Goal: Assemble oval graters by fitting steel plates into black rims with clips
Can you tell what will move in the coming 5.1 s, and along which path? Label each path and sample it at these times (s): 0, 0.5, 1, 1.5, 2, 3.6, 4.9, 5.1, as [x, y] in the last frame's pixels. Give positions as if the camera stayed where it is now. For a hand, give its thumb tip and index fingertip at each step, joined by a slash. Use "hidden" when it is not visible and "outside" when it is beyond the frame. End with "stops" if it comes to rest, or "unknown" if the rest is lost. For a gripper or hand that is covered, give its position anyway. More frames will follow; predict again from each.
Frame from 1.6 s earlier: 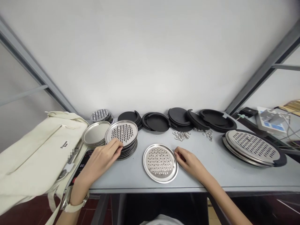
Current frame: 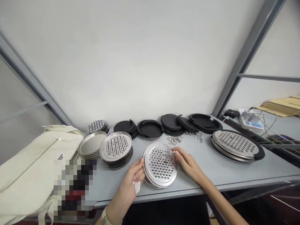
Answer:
crumpled white tissue: [137, 186] [132, 185] [133, 171] [135, 171] [136, 173] hidden hidden hidden
left hand: [146, 160]/[143, 164] [140, 162]/[139, 164] [141, 162]/[138, 161] [142, 163]/[139, 162] [143, 165]/[140, 162] unknown
right hand: [177, 152]/[172, 152] [170, 155]/[163, 151] [169, 156]/[162, 152] [169, 156]/[165, 154] [169, 157]/[166, 153] [167, 155]/[167, 158] [168, 154]/[167, 155] [168, 155]/[166, 154]

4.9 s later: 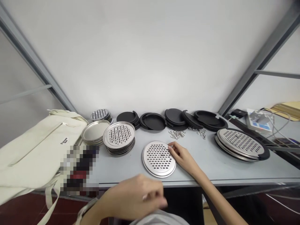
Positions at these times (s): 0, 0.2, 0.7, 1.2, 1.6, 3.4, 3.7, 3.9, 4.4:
right hand: [169, 147]/[168, 148] [169, 147]/[167, 146] [169, 148]/[165, 147] [169, 149]/[165, 144] [169, 150]/[166, 145] [192, 136]/[190, 130] [192, 135]/[191, 131] [193, 135]/[191, 133] [189, 137]/[189, 138]

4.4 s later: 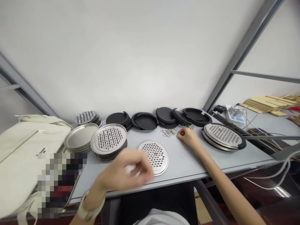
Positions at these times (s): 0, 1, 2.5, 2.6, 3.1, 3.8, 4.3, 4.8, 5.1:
small metal clip: [178, 133] [170, 136] [162, 135] [163, 136] [161, 136] [159, 137] stops
left hand: [151, 160]/[150, 160] [163, 136]/[163, 137] [159, 137]/[159, 137] stops
right hand: [180, 135]/[180, 135] [171, 135]/[172, 135] [165, 136]/[164, 137] [165, 136]/[164, 137] [163, 138]/[163, 138] [162, 139]/[161, 140] stops

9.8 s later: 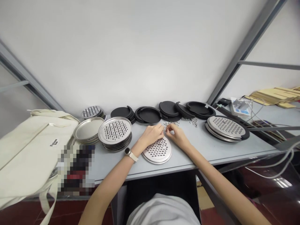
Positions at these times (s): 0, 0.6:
right hand: [168, 132]/[168, 132] [182, 131]/[182, 130]

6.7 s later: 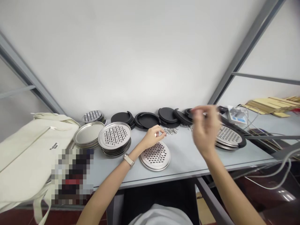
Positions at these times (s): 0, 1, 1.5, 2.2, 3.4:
left hand: [165, 134]/[166, 136] [162, 130]/[162, 132] stops
right hand: [189, 115]/[188, 111] [164, 131]/[164, 132] stops

